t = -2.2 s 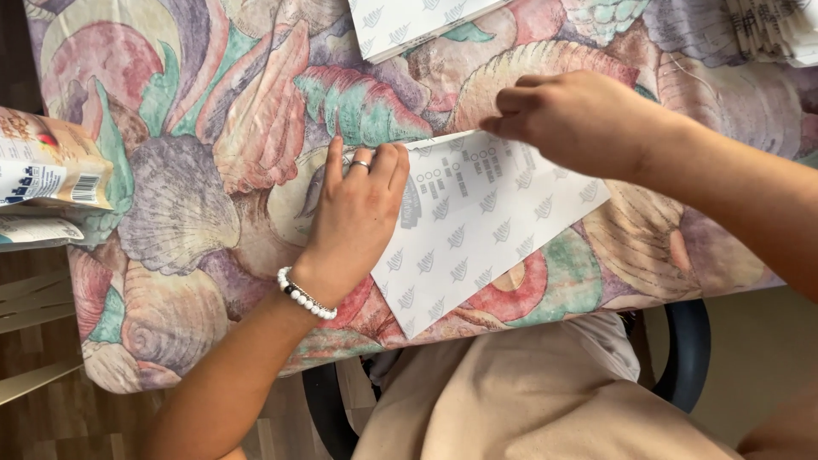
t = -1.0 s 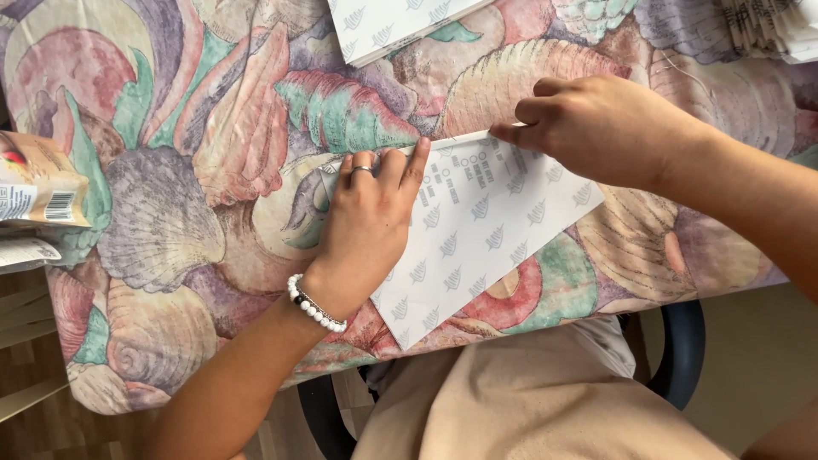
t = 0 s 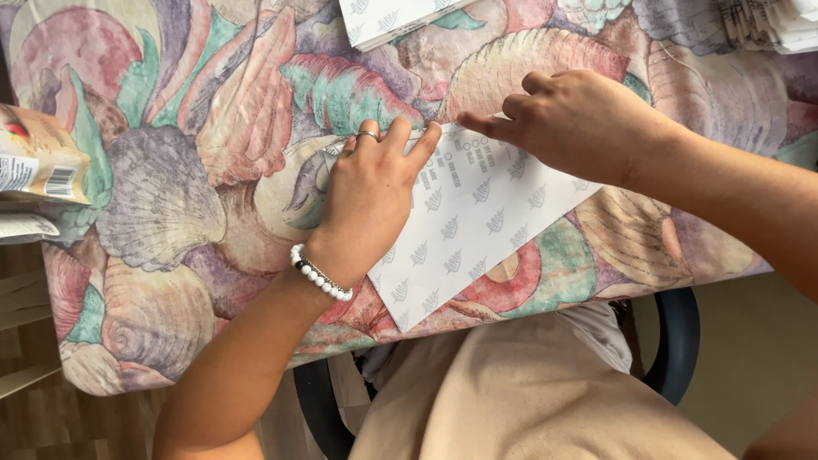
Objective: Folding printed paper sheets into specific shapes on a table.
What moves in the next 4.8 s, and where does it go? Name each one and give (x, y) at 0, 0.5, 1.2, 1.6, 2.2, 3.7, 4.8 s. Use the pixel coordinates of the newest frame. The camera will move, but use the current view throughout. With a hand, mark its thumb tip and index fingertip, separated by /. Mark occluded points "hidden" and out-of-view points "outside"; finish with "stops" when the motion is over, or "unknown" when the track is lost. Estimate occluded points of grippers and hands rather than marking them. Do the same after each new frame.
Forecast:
white leaf-printed paper sheet: (463, 212) (462, 210) (452, 210) (450, 212) (463, 212) (459, 50) (569, 146)
left hand: (387, 167)/(434, 128) (393, 171)/(436, 123) (359, 182)/(393, 130) (384, 186)/(390, 135) (387, 174)/(394, 120) (363, 145)/(348, 76) (424, 159)/(435, 154)
right hand: (536, 117)/(461, 112) (540, 118)/(500, 109) (490, 150)/(462, 117) (470, 135)/(430, 121) (583, 118)/(541, 109) (563, 64)/outside (494, 262)/(479, 243)

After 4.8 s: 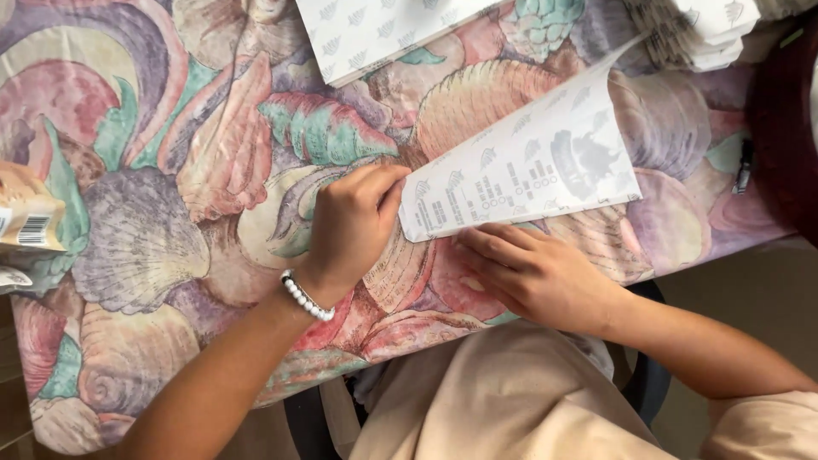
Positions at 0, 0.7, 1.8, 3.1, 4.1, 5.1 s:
white leaf-printed paper sheet: (530, 160) (542, 171) (533, 175) (546, 173) (541, 175) (547, 169)
left hand: (401, 180)/(411, 175) (423, 233)/(423, 230) (421, 229)/(419, 231) (423, 238)/(432, 227) (412, 246)/(465, 222) (443, 243)/(469, 220)
right hand: (474, 269)/(459, 253) (469, 271)/(459, 248) (485, 234)/(474, 225) (486, 227)/(469, 184) (538, 220)/(525, 211) (537, 219)/(531, 190)

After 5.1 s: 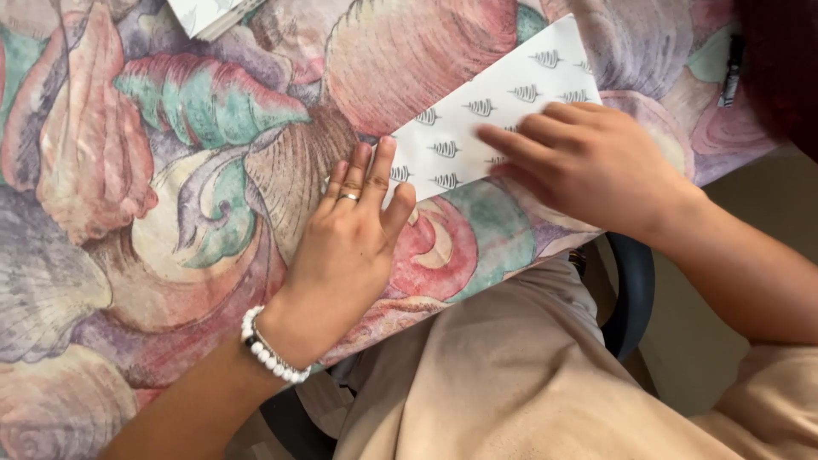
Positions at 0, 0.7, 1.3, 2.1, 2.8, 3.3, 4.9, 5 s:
white leaf-printed paper sheet: (492, 112) (494, 117) (489, 118) (485, 113) (478, 116) (494, 108) outside outside
left hand: (383, 221)/(408, 190) (362, 225)/(434, 189) (370, 216)/(405, 177) (365, 220)/(426, 186) (369, 219)/(431, 186) (362, 222)/(429, 187) outside outside
right hand: (488, 177)/(477, 143) (557, 45)/(573, 32) (571, 147)/(539, 148) (540, 35)/(582, 70) (498, 170)/(478, 132) (569, 25)/(629, 50) unknown

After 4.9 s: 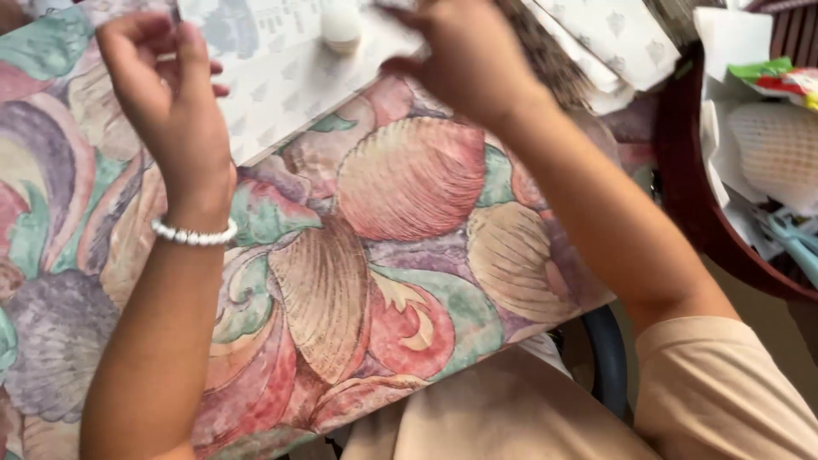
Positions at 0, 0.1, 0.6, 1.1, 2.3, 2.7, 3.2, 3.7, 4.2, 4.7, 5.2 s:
white leaf-printed paper sheets with logo: (288, 57) (288, 57) (288, 57) (280, 46) (273, 69) (231, 31) (236, 93) (187, 173) (232, 195) (218, 205) (214, 198)
left hand: (191, 23)/(174, 25) (153, 58)/(145, 65) (162, 111)/(163, 99) (275, 134)/(276, 123) (258, 113)/(175, 79) (71, 87)/(187, 62) (142, 110)/(139, 91) (83, 229)/(11, 193) (105, 258)/(115, 260) (97, 281)/(107, 291) (90, 285)/(110, 300)

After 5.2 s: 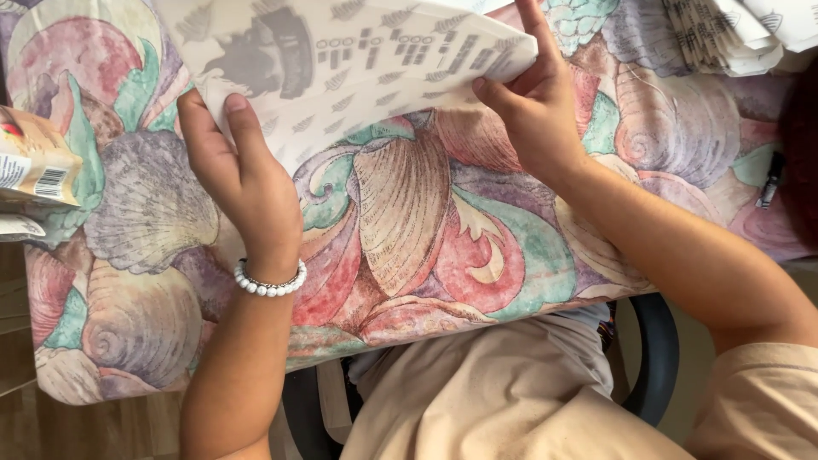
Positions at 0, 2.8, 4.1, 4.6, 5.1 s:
white leaf-printed paper sheets with logo: (343, 64) (426, 168) (457, 210) stops
left hand: (226, 103)/(236, 127) (316, 229)/(316, 184) (353, 144)/(361, 147) (355, 151)/(369, 149) (336, 157)/(338, 153)
right hand: (473, 85)/outside (489, 40)/(483, 60) (452, 133)/(446, 134) (465, 136)/(422, 142) (460, 133)/(410, 141)

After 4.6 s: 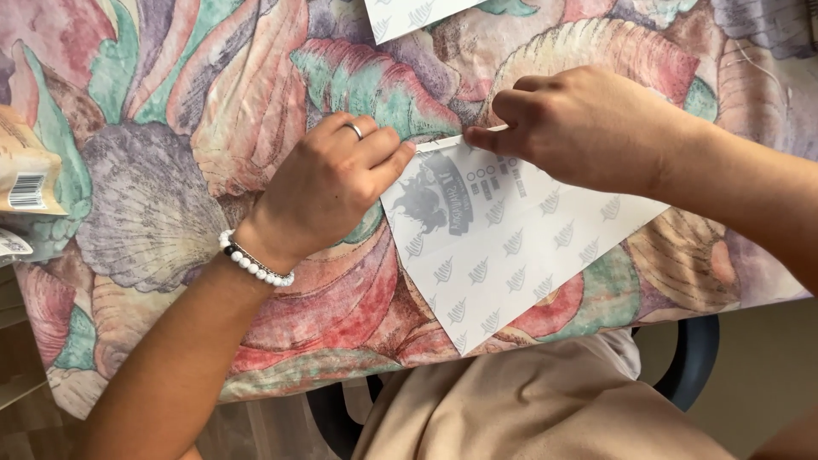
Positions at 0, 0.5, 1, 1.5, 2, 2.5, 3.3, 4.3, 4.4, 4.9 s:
white leaf-printed paper sheets with logo: (511, 224) (511, 223) (529, 224) (526, 225) (526, 225) (527, 219) (524, 223) (530, 226) (527, 229) (534, 220)
left hand: (395, 149)/(411, 146) (371, 156)/(373, 151) (422, 186)/(450, 132) (415, 186)/(459, 125) (419, 188)/(465, 133) (424, 183)/(471, 128) (447, 179)/(495, 124) (466, 173)/(504, 123) (467, 170)/(503, 125) (472, 176)/(504, 122)
right hand: (527, 127)/(472, 133) (523, 124)/(458, 132) (550, 127)/(512, 116) (603, 116)/(518, 112) (594, 118)/(507, 115) (648, 105)/(570, 107) (628, 112)/(555, 105) (580, 141)/(538, 115) (546, 148)/(522, 126) (716, 87)/(671, 82)

